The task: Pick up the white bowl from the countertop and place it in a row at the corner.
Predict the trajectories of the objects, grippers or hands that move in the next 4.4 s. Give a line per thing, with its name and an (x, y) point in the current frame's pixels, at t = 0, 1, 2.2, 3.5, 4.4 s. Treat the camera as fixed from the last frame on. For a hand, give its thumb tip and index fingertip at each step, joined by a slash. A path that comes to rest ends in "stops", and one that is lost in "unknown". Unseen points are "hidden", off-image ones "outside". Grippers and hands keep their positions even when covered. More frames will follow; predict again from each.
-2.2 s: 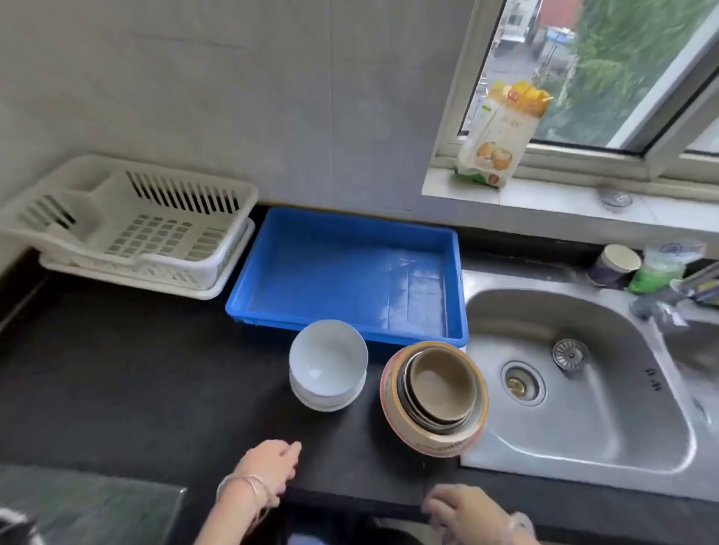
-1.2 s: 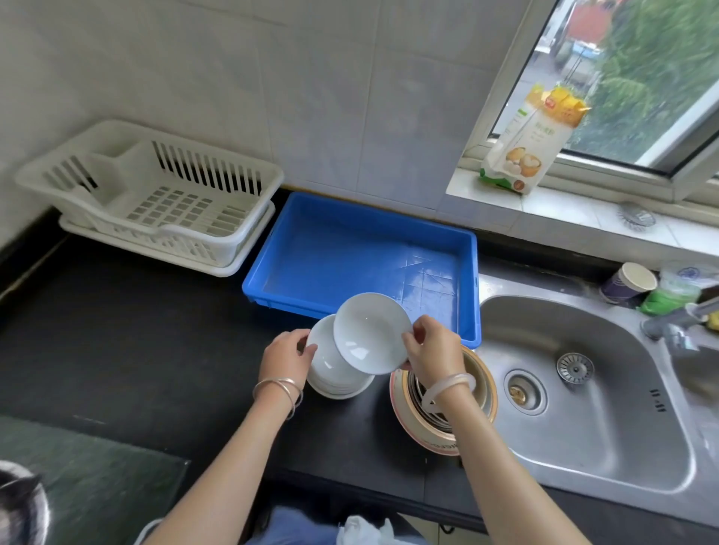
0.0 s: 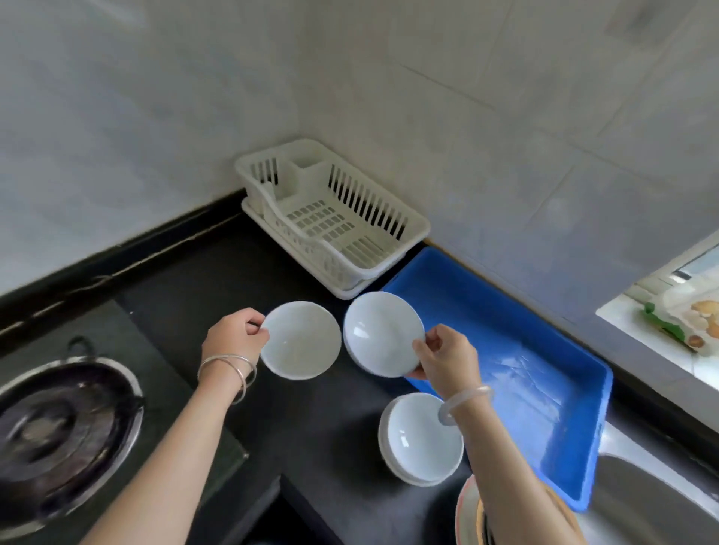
white ceramic bowl: (383, 334) (248, 258) (226, 228) (219, 222) (219, 222)
white ceramic bowl: (300, 339) (183, 272) (172, 247) stops
white ceramic bowl: (425, 437) (425, 437) (425, 437) (425, 437) (435, 426)
left hand: (261, 330)/(270, 327) (156, 285)/(152, 281) (166, 265)/(156, 264) (290, 323)/(289, 309) (387, 402)/(393, 398)
right hand: (420, 342)/(423, 351) (272, 264)/(271, 262) (241, 240)/(250, 234) (337, 288)/(334, 286) (481, 416)/(482, 416)

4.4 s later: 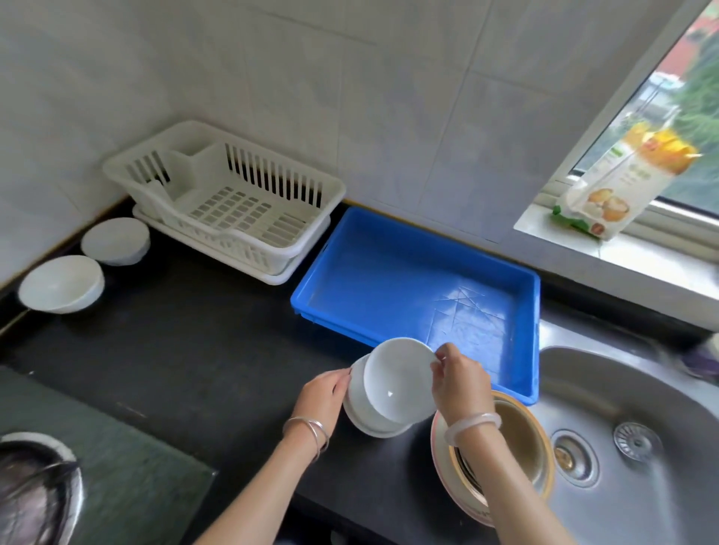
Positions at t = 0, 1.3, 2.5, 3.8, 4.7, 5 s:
white ceramic bowl: (401, 380) (296, 318) (178, 281) (162, 265) stops
white ceramic bowl: (361, 396) (224, 346) (114, 322) (112, 315) stops
left hand: (347, 375)/(354, 368) (187, 354)/(188, 350) (100, 343)/(89, 342) (131, 352)/(118, 350) (350, 404)/(345, 382) (351, 406)/(348, 387)
right hand: (436, 359)/(438, 358) (334, 310)/(329, 308) (206, 286)/(212, 277) (196, 275)/(199, 272) (404, 387)/(417, 383) (420, 379)/(421, 377)

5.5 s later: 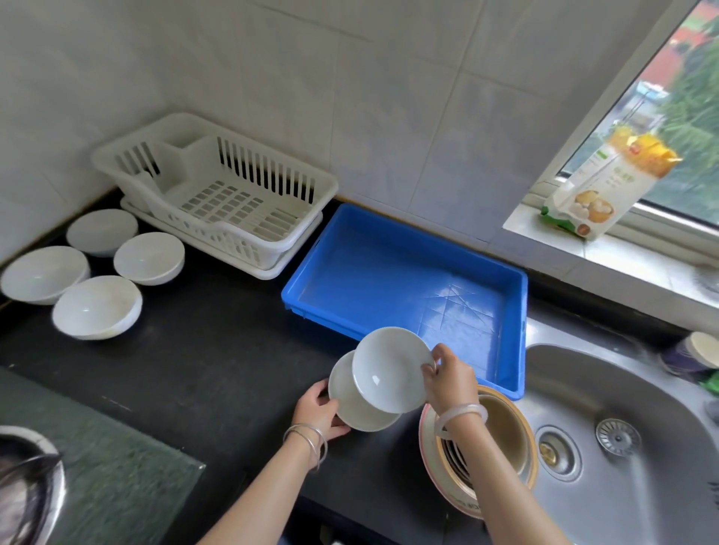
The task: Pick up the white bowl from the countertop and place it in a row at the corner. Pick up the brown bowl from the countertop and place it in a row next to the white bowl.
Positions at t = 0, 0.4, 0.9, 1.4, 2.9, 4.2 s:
white ceramic bowl: (393, 370) (345, 337) (244, 305) (221, 296) (203, 283) (203, 283)
large white ceramic bowl: (358, 397) (281, 361) (169, 355) (154, 344) stops
brown bowl: (502, 434) (502, 434) hidden hidden hidden (501, 449)
left hand: (341, 400)/(336, 379) (259, 383)/(251, 364) (144, 387)/(133, 374) (132, 374)/(120, 364) (150, 378)/(139, 377) (470, 421)/(464, 404)
right hand: (429, 365)/(430, 366) (381, 336)/(382, 337) (275, 309)/(279, 300) (251, 304)/(254, 296) (235, 296)/(238, 292) (527, 450)/(535, 455)

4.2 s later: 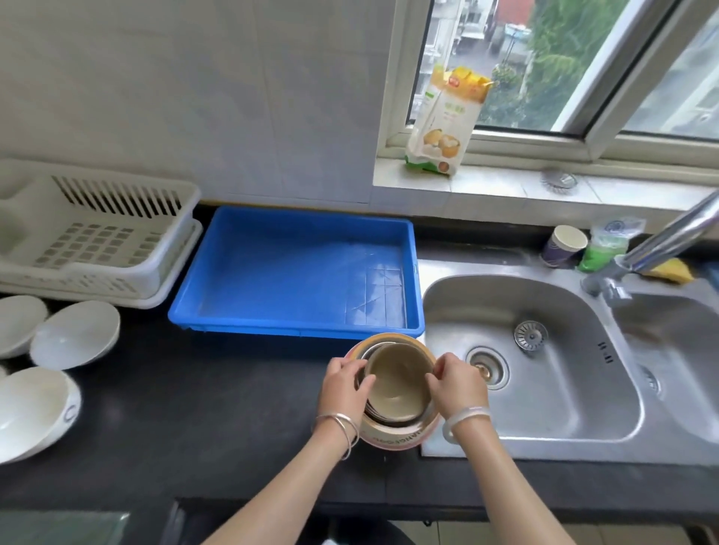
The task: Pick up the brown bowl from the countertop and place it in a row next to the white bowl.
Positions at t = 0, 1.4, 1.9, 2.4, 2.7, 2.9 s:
brown bowl: (399, 382) (256, 355) (152, 361) (133, 355) stops
brown bowl: hidden (205, 385) (114, 427) (110, 425) stops
left hand: (372, 368)/(367, 356) (172, 400)/(168, 409) (82, 455)/(76, 462) (79, 457)/(73, 460) (77, 457)/(73, 459) (76, 456)/(70, 454)
right hand: (430, 374)/(436, 376) (296, 345)/(289, 342) (195, 352)/(195, 342) (174, 353)/(179, 340) (171, 352)/(175, 342) (171, 348)/(176, 344)

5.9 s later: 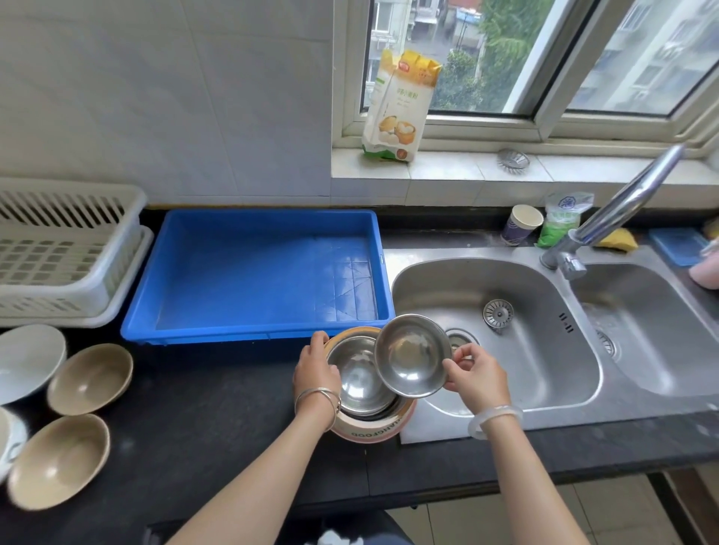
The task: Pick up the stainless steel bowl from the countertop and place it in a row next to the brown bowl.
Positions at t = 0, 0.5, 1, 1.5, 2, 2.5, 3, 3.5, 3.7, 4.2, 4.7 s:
stainless steel bowl: (413, 355) (410, 346) (301, 342) (188, 371) (170, 378) stops
stainless steel bowl: (359, 375) (348, 356) (235, 389) (165, 465) (160, 462) (161, 462) (152, 466) (141, 466) stops
left hand: (329, 364)/(329, 340) (318, 334)/(320, 340) (194, 389)/(197, 390) (116, 482)/(116, 482) (108, 485)/(114, 499) (104, 485)/(118, 495) (84, 492)/(79, 482) (292, 376)/(286, 365) (342, 368)/(327, 351) (326, 350)/(325, 352) (326, 348)/(324, 350)
right hand: (447, 365)/(451, 365) (444, 359)/(439, 347) (339, 345)/(336, 338) (232, 366)/(223, 362) (208, 370)/(206, 365) (203, 370)/(203, 365) (219, 364)/(214, 362) (395, 367)/(396, 364) (401, 376)/(406, 363) (402, 373)/(408, 364) (402, 378)/(408, 372)

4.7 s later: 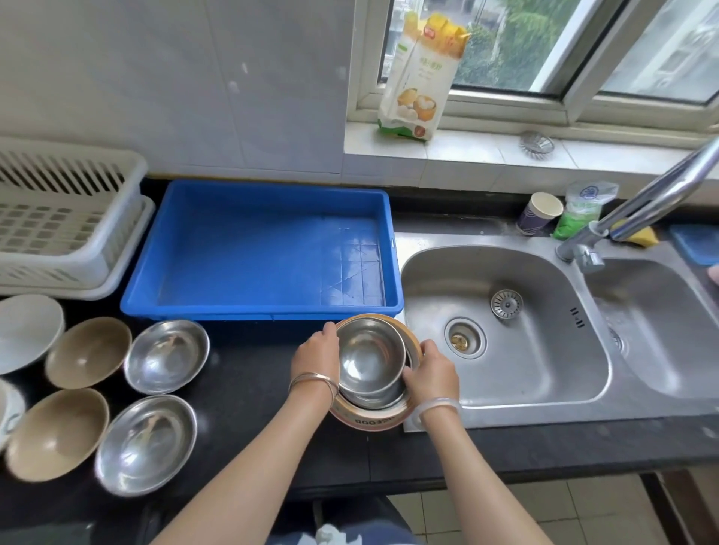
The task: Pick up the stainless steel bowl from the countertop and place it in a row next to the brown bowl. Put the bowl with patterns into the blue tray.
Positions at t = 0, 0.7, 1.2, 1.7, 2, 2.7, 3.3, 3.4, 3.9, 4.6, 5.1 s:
stainless steel bowl: (368, 355) (367, 355) (360, 345) (258, 358) (218, 421) (221, 464) (222, 462) (222, 462) (221, 446) stops
stainless steel bowl: (380, 399) (396, 390) (398, 370) (339, 332) (280, 334) (254, 354) (249, 357) stops
left hand: (333, 333)/(330, 336) (332, 336)/(332, 332) (325, 320)/(322, 330) (218, 367)/(216, 373) (178, 435)/(176, 445) (180, 457)/(186, 464) (184, 451)/(189, 444) (186, 448)/(190, 441) (207, 405)/(205, 398) (331, 356)/(325, 357) (316, 346)/(315, 349)
right hand: (409, 368)/(416, 362) (420, 350)/(414, 347) (415, 346)/(409, 341) (371, 321)/(365, 320) (322, 322)/(316, 320) (295, 344)/(294, 347) (283, 353)/(283, 340) (282, 353)/(283, 340) (311, 329)/(305, 316) (409, 362)/(410, 352) (403, 368)/(405, 368)

